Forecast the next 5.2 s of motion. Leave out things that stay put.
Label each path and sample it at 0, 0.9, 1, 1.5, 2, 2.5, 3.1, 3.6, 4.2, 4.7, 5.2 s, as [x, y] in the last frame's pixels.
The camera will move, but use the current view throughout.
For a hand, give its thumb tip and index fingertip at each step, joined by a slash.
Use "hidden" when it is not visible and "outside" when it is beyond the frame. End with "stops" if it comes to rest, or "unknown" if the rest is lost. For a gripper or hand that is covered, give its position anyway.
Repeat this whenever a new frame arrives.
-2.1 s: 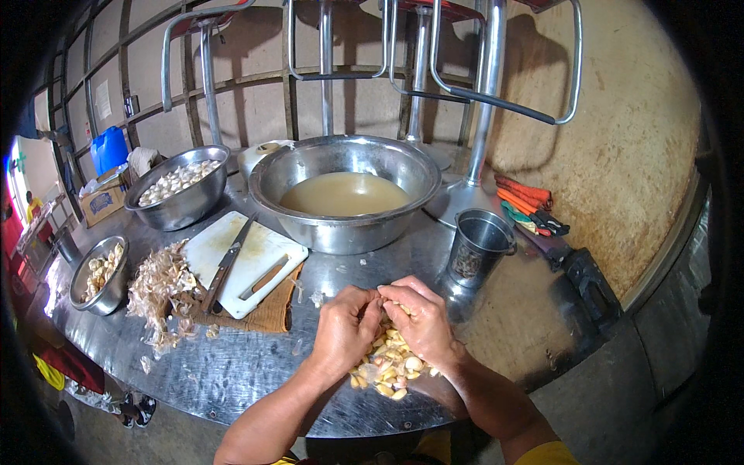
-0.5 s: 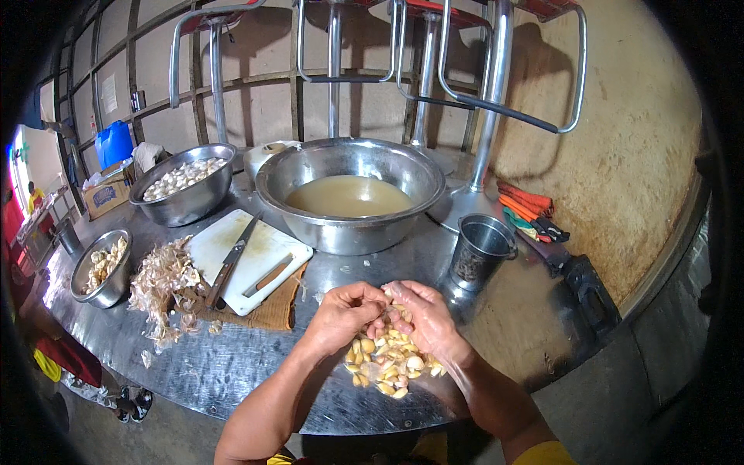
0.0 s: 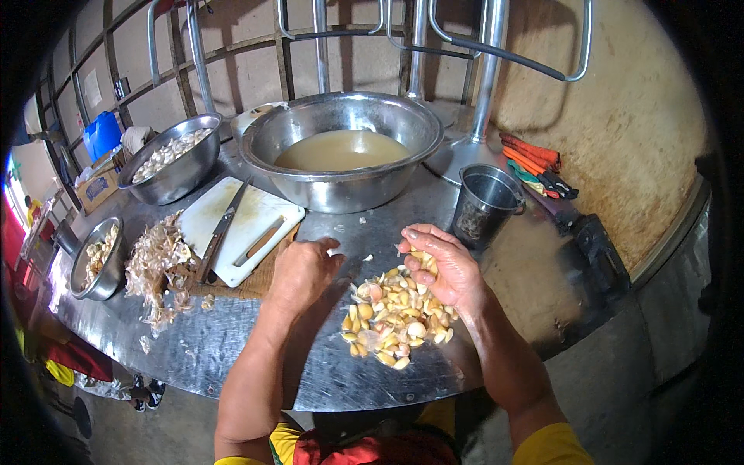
handful of peeled garlic cloves: [424, 260] [410, 260] [406, 265] [418, 279] [412, 260] [409, 264] [414, 256] [410, 258] [401, 274] [424, 247] hidden
garlic clove: hidden hidden hidden [365, 307] [377, 264] [378, 262] [383, 253] [377, 253] [381, 252] hidden hidden
left hand: [323, 260]/[333, 251] [376, 291]/[374, 284] [379, 286]/[374, 282] [354, 332]/[357, 319] [376, 268]/[372, 270] [370, 261]/[377, 267] [367, 253]/[371, 258] [368, 260]/[373, 262] [366, 259]/[371, 260] [320, 267]/[329, 240] [387, 303]/[401, 288]
right hand: [414, 235]/[407, 235] [387, 269]/[384, 265] [384, 272]/[381, 272] [395, 260]/[391, 258] [387, 269]/[379, 256] [390, 266]/[386, 257] [390, 260]/[383, 248] [386, 264]/[380, 252] [394, 248]/[381, 248] [424, 219]/[413, 226] [505, 144]/[506, 139]

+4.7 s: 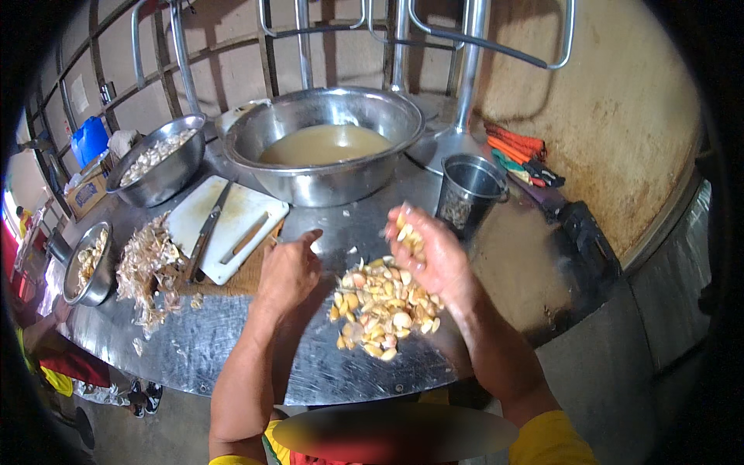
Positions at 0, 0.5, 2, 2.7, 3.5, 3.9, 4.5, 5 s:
garlic clove: hidden hidden hidden hidden hidden [378, 246] [366, 258] hidden
left hand: [308, 261]/[315, 234] [375, 296]/[388, 280] [335, 248]/[340, 243] [329, 227]/[336, 230] [324, 273]/[332, 254] [300, 247]/[304, 232] [362, 266]/[363, 259] [326, 235]/[330, 232]
right hand: [410, 210]/[399, 217] [490, 133]/[491, 129] [404, 267]/[394, 273] outside [383, 239]/[379, 236] [385, 248]/[380, 241] [374, 257]/[368, 251] [403, 234]/[392, 218]

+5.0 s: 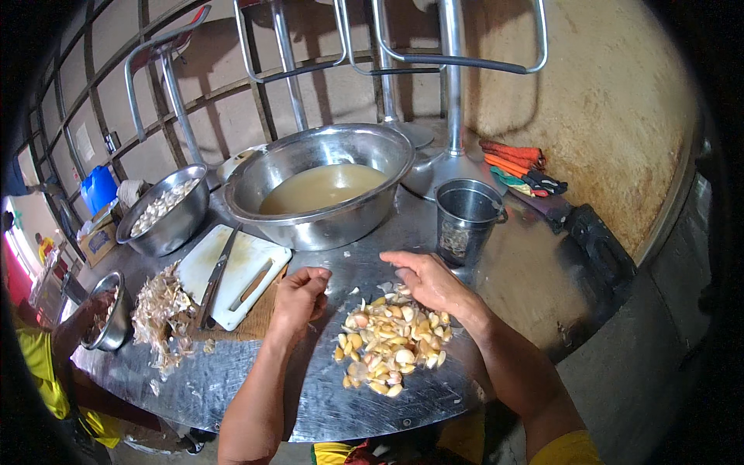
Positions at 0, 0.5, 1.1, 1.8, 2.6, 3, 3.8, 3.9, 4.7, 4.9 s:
garlic clove: hidden hidden hidden [343, 316] [367, 289] [364, 291] [366, 278] [365, 284] [366, 278] [368, 279]
left hand: [323, 278]/[327, 275] [341, 282]/[340, 283] [339, 353]/[330, 339] [355, 326]/[348, 321] [362, 295]/[365, 290] [354, 296]/[354, 291] [339, 284]/[343, 284] [349, 286]/[355, 284] [350, 289]/[354, 290] [361, 290]/[364, 289]
right hand: [398, 270]/[386, 255] [402, 286]/[399, 281] [380, 301]/[374, 292] [359, 333]/[345, 312] [373, 296]/[371, 281] [369, 300]/[366, 286] [373, 287]/[363, 276] [374, 289]/[365, 272] [375, 281]/[369, 272] [376, 282]/[372, 273]

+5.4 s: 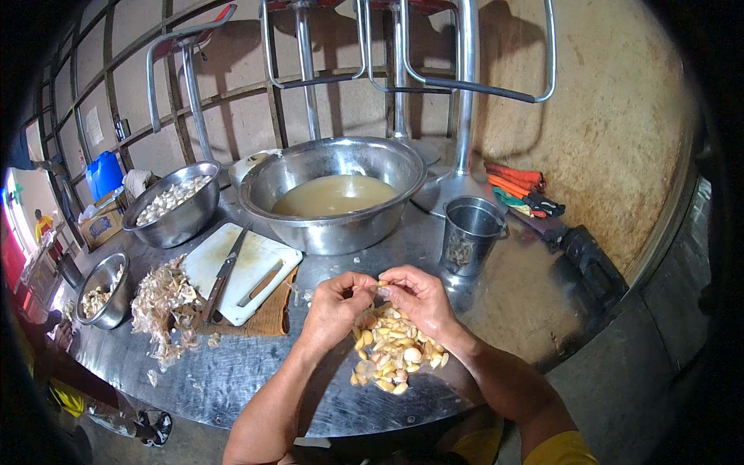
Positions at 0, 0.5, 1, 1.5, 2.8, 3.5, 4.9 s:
left hand: [372, 290]/[375, 291] [374, 295]/[376, 293] [373, 297]/[375, 297] [370, 286]/[373, 288] [368, 290]/[375, 292] [333, 283]/[326, 279] [354, 321]/[353, 316]
right hand: [387, 291]/[381, 281] [387, 294]/[379, 279] [385, 296]/[380, 285] [385, 294]/[380, 285] [389, 283]/[377, 277] [402, 269]/[399, 268] [400, 299]/[393, 288]

